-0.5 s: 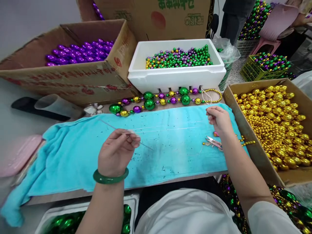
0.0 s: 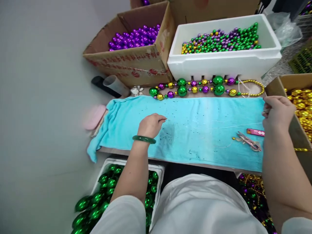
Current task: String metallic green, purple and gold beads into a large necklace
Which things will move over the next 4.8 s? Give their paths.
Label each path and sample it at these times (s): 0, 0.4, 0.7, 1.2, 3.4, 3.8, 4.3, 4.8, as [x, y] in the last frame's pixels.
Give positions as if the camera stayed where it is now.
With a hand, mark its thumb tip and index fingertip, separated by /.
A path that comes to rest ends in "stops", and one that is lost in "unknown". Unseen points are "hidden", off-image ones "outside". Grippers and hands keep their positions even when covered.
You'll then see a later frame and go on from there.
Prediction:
long beading needle: [163, 120] [194, 125] [201, 128] [203, 128] [198, 129] [204, 129] stops
thin white thread: [229, 125] [240, 124] [242, 124] [242, 124] hidden [240, 123] stops
left hand: [165, 120]/[168, 121] [197, 126]/[199, 121] [204, 129]/[205, 125] [204, 130]/[206, 125] [202, 126]/[203, 122] [207, 129]/[209, 126] stops
right hand: [261, 98]/[263, 100] [209, 121]/[209, 123] [211, 123]/[212, 127] [211, 124]/[211, 126] unknown

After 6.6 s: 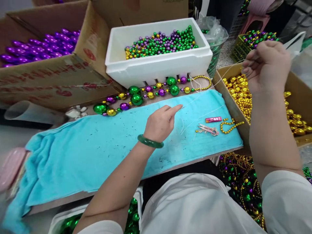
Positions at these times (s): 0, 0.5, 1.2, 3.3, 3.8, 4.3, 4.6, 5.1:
long beading needle: [178, 109] [188, 111] [186, 117] [183, 122] stops
thin white thread: [214, 86] [205, 106] [204, 114] stops
handful of medium gold beads: hidden hidden hidden [287, 118] [218, 101] [133, 115] [137, 118] [131, 118]
left hand: [173, 112]/[180, 105] [186, 113]/[190, 110] [181, 120]/[180, 117] [260, 139]/[265, 138] [180, 110]/[174, 102] [136, 125]/[127, 112] [139, 126]/[128, 110] [137, 127]/[119, 111]
right hand: [261, 47]/[258, 49] [221, 91]/[220, 90] [268, 133]/[268, 127] [296, 110]/[281, 109] [216, 101]/[210, 92] [129, 116]/[137, 111] [138, 110]/[139, 108] [132, 103]/[134, 105]

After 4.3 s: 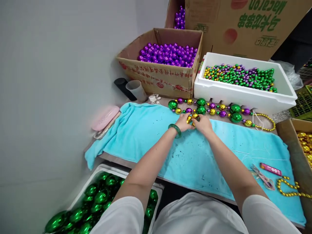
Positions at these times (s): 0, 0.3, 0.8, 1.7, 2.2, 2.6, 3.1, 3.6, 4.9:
handful of medium purple beads: hidden hidden hidden hidden hidden hidden [183, 52] [184, 121] [184, 121]
left hand: [194, 129]/[190, 114] [195, 131]/[193, 113] [195, 132]/[189, 112] [175, 66]/[174, 57] [196, 66]/[194, 65] unknown
right hand: [193, 119]/[197, 116] [201, 118]/[199, 115] [207, 113]/[205, 114] [232, 79]/[231, 82] [231, 79]/[230, 84] [232, 79]/[230, 84] [232, 80]/[231, 85] [235, 77]/[236, 84] [233, 79]/[231, 84]

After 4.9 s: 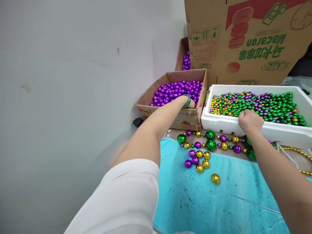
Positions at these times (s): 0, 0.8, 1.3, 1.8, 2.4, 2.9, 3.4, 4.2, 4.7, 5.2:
handful of large green beads: hidden hidden hidden hidden hidden outside outside outside [144, 221] [184, 160]
pair of large green beads: hidden hidden hidden hidden hidden outside outside outside [179, 202] [197, 172]
right hand: [244, 112]/[243, 115] [242, 162]/[240, 160] [237, 177]/[234, 169] [206, 224]/[198, 206] outside outside outside outside [169, 216]/[163, 211] [191, 184]/[199, 171]

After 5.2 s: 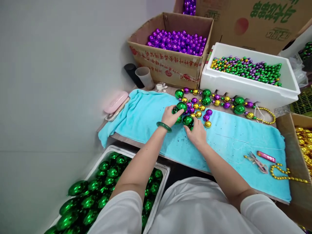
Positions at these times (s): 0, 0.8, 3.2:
pair of large green beads: [189, 122] [191, 124] [195, 120]
left hand: [183, 111]/[179, 108] [185, 113]/[180, 104] [180, 141]/[175, 134]
right hand: [185, 126]/[192, 118] [191, 132]/[192, 122] [285, 70]/[277, 59]

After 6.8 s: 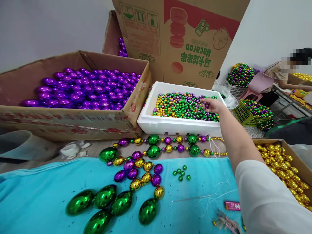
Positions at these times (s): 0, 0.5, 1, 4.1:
handful of small purple beads: [206, 105] [205, 109] [176, 182] [176, 185]
right hand: [202, 102]/[201, 104] [201, 111]/[202, 111] [177, 189]/[173, 188] [159, 101]/[157, 99]

